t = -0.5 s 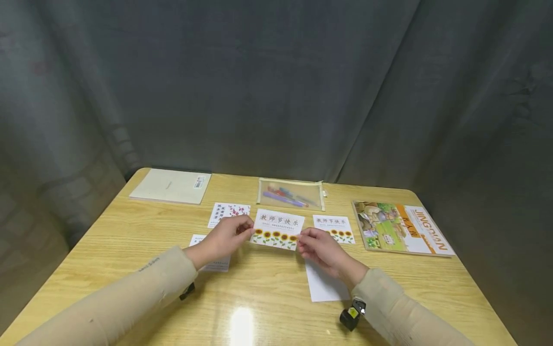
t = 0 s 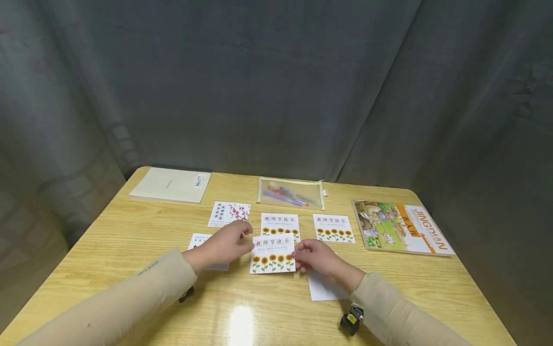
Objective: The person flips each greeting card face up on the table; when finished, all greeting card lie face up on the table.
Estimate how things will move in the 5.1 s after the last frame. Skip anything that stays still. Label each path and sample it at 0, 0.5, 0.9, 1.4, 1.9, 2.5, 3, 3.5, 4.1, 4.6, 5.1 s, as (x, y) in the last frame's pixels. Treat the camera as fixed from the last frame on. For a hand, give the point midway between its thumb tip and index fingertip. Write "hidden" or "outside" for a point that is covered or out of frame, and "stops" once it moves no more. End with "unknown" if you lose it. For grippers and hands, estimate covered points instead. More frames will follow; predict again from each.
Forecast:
sunflower greeting card: (273, 255) (271, 267) stops
pink carnation greeting card with white back: (327, 278) (327, 278) (327, 278) (327, 278) (327, 278) (327, 273) (327, 271) (332, 269) (338, 258) (335, 243) (328, 240)
left hand: (256, 244) (267, 283) (268, 280) (276, 279) (320, 296) (326, 301) (327, 299) (324, 289) (319, 265) (324, 257) (313, 245)
right hand: (295, 259) (295, 266) (290, 251) (304, 244) (344, 253) (343, 259) (345, 256) (347, 256) (351, 245) (355, 241) (348, 251)

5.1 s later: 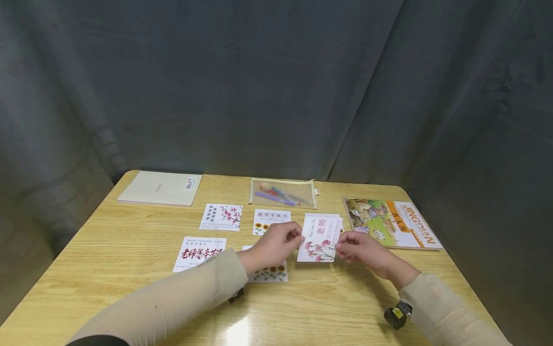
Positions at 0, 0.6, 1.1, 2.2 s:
pink carnation greeting card with white back: (320, 238) (318, 255) (322, 233) (328, 263)
right hand: (340, 249) (337, 241) (348, 234) (351, 262)

